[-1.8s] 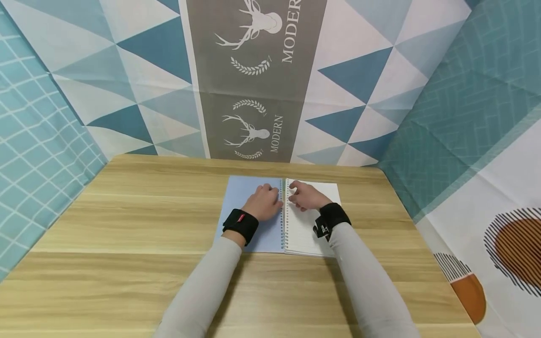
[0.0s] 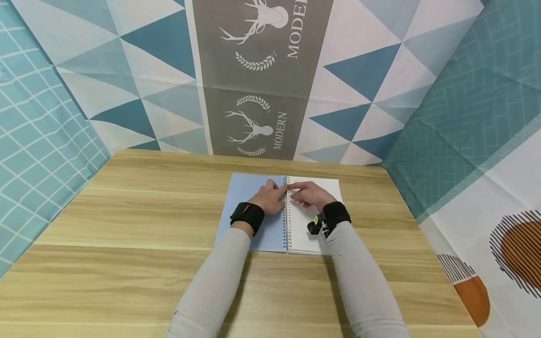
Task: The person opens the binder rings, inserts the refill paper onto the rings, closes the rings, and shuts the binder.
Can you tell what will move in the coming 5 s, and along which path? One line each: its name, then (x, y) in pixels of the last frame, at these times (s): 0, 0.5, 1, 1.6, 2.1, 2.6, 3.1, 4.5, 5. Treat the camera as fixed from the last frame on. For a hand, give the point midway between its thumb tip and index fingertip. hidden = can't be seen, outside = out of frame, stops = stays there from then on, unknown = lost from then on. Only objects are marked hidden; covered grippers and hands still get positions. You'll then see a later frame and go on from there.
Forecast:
left hand: (282, 193) (281, 192) (281, 189) (281, 189) (282, 200) (278, 213) (264, 210) unknown
right hand: (284, 192) (286, 189) (284, 185) (283, 186) (281, 193) (278, 206) (279, 220) (278, 227) (279, 227)

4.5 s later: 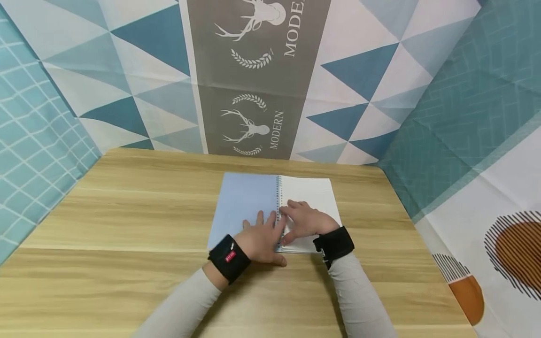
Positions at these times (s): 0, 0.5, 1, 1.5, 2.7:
right hand: (275, 228) (275, 228) (280, 214) (324, 200) (295, 219)

